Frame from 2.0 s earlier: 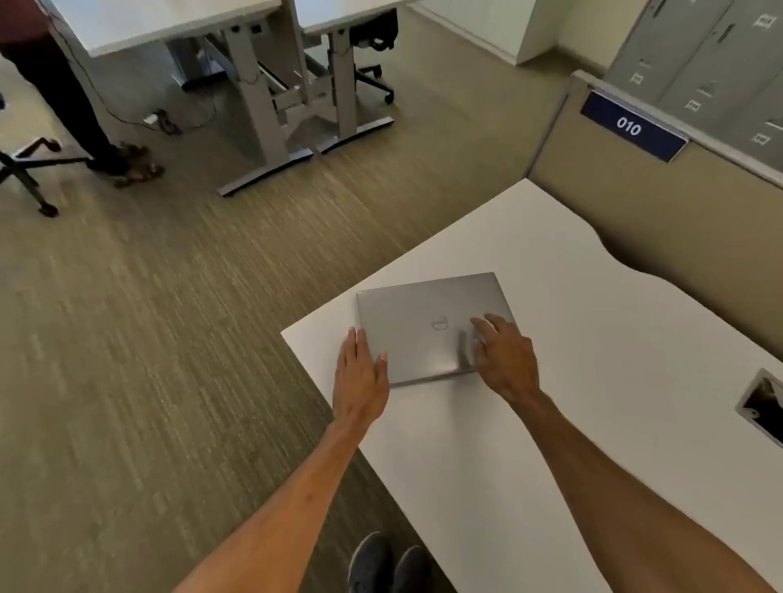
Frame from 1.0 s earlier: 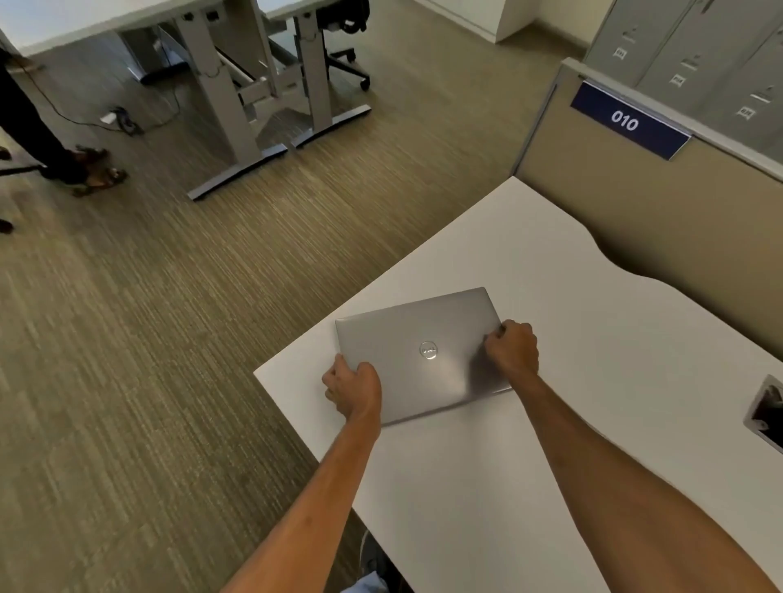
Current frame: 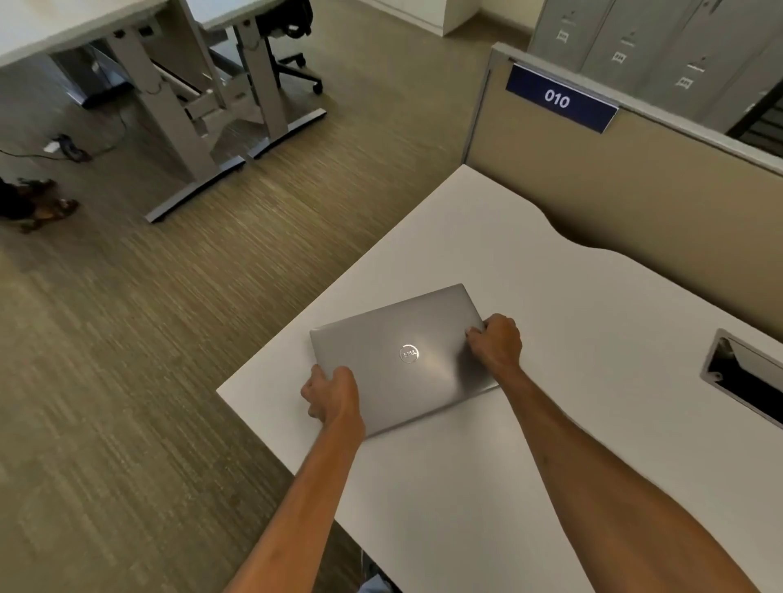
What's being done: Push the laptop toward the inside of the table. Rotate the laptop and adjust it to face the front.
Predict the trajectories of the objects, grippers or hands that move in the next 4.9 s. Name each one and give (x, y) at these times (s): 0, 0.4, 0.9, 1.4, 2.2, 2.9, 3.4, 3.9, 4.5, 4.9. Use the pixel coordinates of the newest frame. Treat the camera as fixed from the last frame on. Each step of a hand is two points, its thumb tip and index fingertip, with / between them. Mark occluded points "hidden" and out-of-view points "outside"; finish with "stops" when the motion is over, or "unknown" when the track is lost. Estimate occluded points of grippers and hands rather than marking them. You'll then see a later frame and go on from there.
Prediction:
silver Dell laptop: (409, 355) (469, 401) (582, 495) (686, 584) outside outside outside outside outside outside
left hand: (341, 374)/(334, 364) (402, 422)/(387, 411) (510, 512)/(483, 484) outside/(576, 555) outside (707, 564)/(702, 522) (735, 561)/(720, 568) (708, 544)/(717, 537) (656, 559)/(686, 558) outside/(656, 575)
right hand: (472, 330)/(486, 336) (536, 374)/(549, 378) (663, 476)/(673, 480) (780, 580)/outside outside outside outside outside outside outside/(751, 585)

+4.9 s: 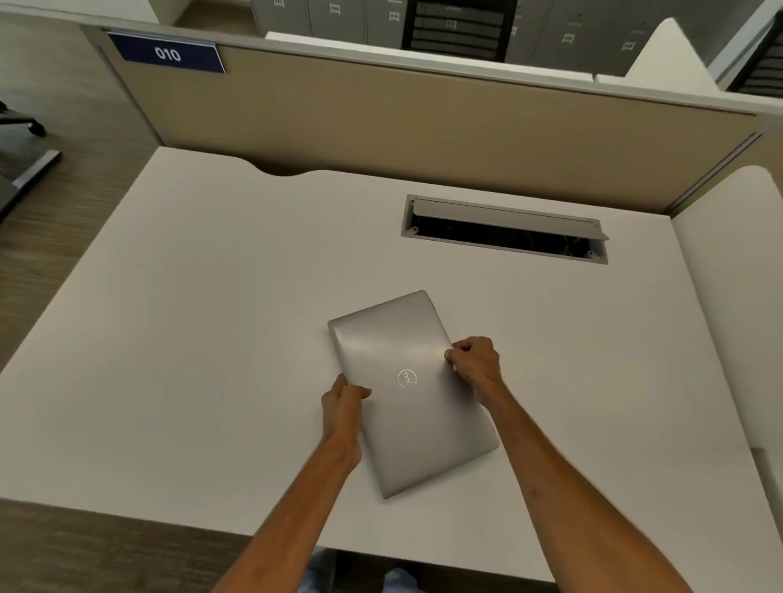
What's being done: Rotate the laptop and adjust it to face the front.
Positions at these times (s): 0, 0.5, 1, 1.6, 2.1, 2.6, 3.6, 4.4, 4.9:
silver Dell laptop: (409, 381) (410, 380) (410, 379) (409, 380) (409, 379) (405, 384) (423, 390) (424, 392) (426, 398)
left hand: (368, 399)/(368, 384) (374, 408)/(370, 395) (363, 350)/(358, 330) (376, 322)/(373, 306) (382, 322)/(381, 313) (368, 330)/(366, 326) (353, 376)/(355, 380) (352, 391)/(355, 381) (344, 386)/(359, 382)
right hand: (453, 357)/(451, 354) (451, 350)/(448, 346) (471, 369)/(478, 353) (458, 452)/(459, 449) (457, 447)/(456, 444) (470, 443)/(463, 441) (504, 395)/(503, 397) (500, 391)/(503, 389) (510, 411)/(510, 410)

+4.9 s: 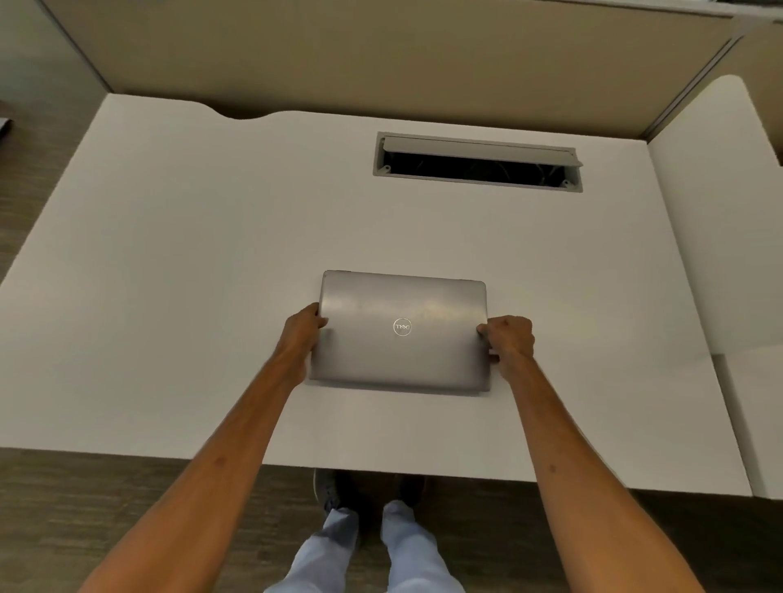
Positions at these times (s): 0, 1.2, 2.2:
left hand: (321, 321)/(336, 316) (322, 326)/(336, 323) (358, 330)/(353, 297)
right hand: (485, 335)/(486, 336) (484, 335)/(487, 332) (434, 334)/(448, 303)

